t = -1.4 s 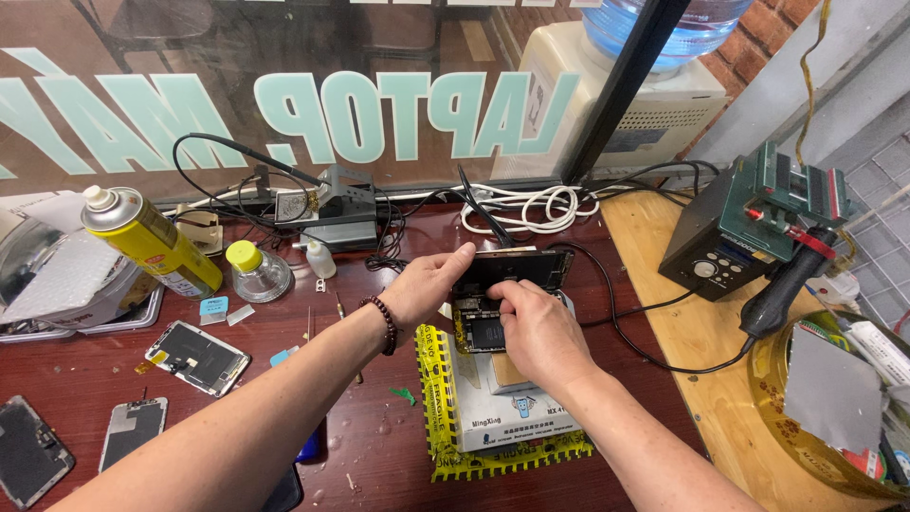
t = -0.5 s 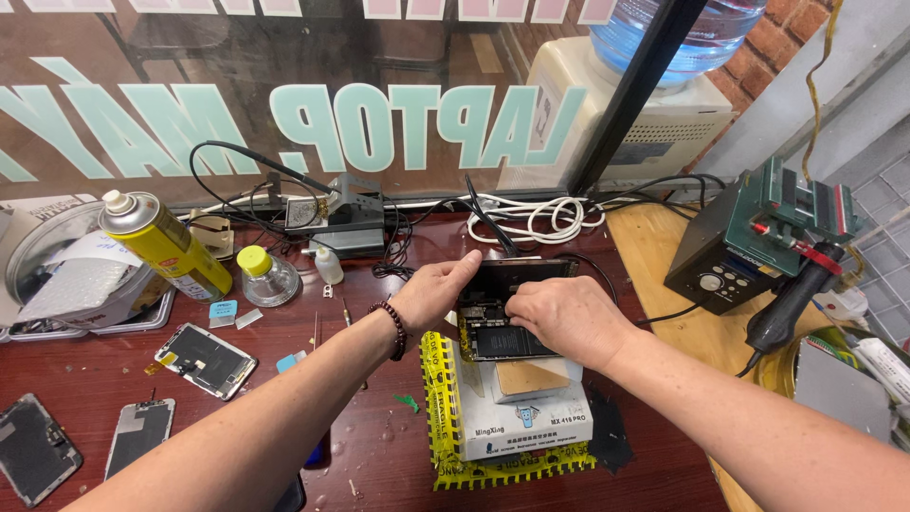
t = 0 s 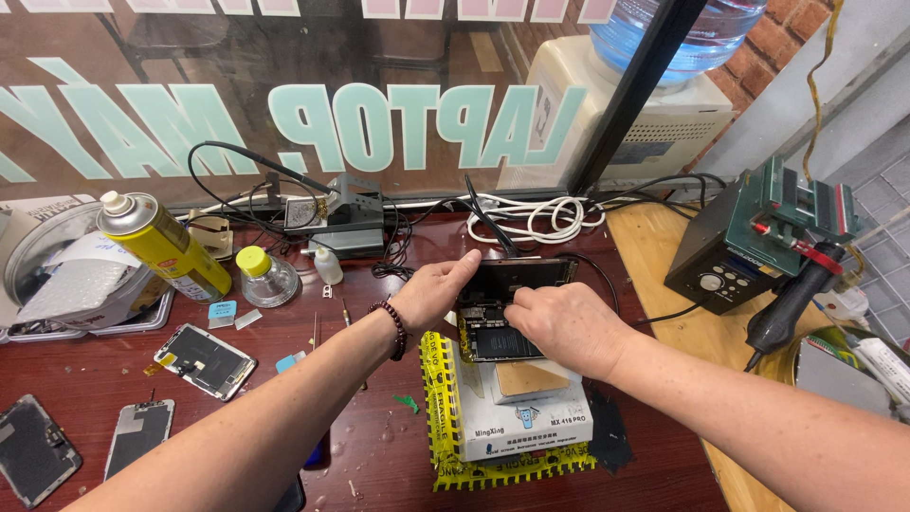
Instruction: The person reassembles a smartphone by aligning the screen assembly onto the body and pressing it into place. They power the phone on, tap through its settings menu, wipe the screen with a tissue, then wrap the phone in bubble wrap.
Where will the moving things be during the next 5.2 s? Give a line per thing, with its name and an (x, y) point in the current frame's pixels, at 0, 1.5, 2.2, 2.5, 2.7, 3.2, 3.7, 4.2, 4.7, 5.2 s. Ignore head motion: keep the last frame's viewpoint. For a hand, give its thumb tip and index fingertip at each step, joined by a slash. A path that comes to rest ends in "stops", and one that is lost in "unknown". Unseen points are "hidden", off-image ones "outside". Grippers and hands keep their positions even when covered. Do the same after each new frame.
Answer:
phone screen assembly: (518, 276) (520, 273) (519, 275) (521, 274) (517, 273) (486, 241) (433, 307) (356, 343) (286, 350) (328, 348)
bubble wrap pouch: (78, 282) (78, 282) (78, 282) (78, 282) (78, 282) (78, 282) (78, 282) (78, 282) (147, 269) (63, 311)
white tissue: hidden hidden hidden hidden hidden (641, 360) (533, 405) (457, 428) (360, 450) (393, 443)
left hand: (474, 253)/(485, 281) (476, 249)/(488, 277) (480, 249)/(491, 278) (482, 245)/(495, 276) (486, 270)/(490, 283) (441, 236)/(450, 242) (352, 273)/(404, 286) (288, 308)/(316, 321) (204, 258)/(151, 241) (119, 303)/(103, 282)
right hand: (529, 324)/(527, 323) (506, 315)/(506, 308) (514, 314)/(516, 312) (519, 322)/(517, 319) (516, 303)/(519, 288) (611, 263)/(598, 247) (484, 323)/(475, 320) (391, 354)/(385, 361) (313, 368)/(311, 375) (352, 367)/(351, 377)

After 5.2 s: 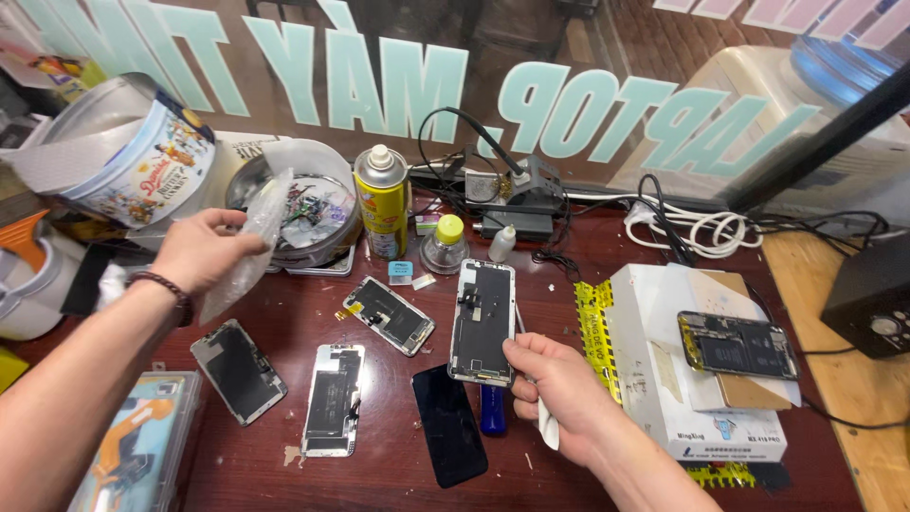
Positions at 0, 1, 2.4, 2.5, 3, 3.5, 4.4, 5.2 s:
phone screen assembly: (483, 321) (351, 265) (638, 244) (638, 245) (588, 297) (574, 321) (548, 342) (562, 340)
clear bubble wrap sleeve: (68, 158) hidden (523, 379) (529, 385) (472, 236) (465, 216) (507, 247) (513, 263)
bubble wrap pouch: (249, 245) (286, 226) stops
white tissue: (547, 424) (426, 351) (665, 369) (670, 368) (641, 422) (635, 465) (617, 461) (604, 462)
left hand: (266, 243)/(245, 221) (117, 187)/(101, 166) (517, 342)/(515, 349) (523, 354)/(518, 356) (447, 214)/(465, 211) (438, 191)/(463, 189) (479, 212)/(505, 217) (478, 219)/(511, 216)
right hand: (506, 344)/(505, 354) (378, 283)/(379, 291) (648, 280)/(652, 292) (650, 282)/(657, 292) (614, 328)/(602, 334) (607, 348)/(591, 342) (586, 350)/(562, 350) (555, 341)/(579, 389)

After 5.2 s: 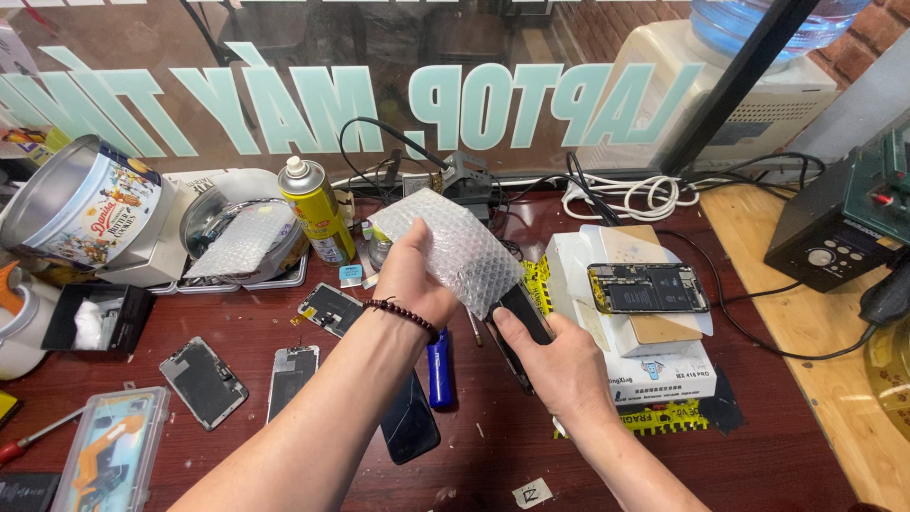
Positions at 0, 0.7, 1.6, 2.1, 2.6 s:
phone screen assembly: (509, 316) (497, 307) (474, 280) (466, 290) (464, 284)
clear bubble wrap sleeve: (448, 249) (455, 227) (458, 238) (439, 249) (443, 259)
white tissue: (559, 425) (538, 412) (533, 413) (540, 416) (533, 408)
left hand: (420, 216)/(453, 210) (462, 212)/(489, 219) (464, 231)/(496, 241) (428, 211)/(472, 226) (437, 226)/(477, 239)
right hand: (498, 317)/(534, 361) (486, 300)/(508, 341) (508, 318)/(504, 324) (508, 321)/(506, 328) (512, 311)/(507, 322)

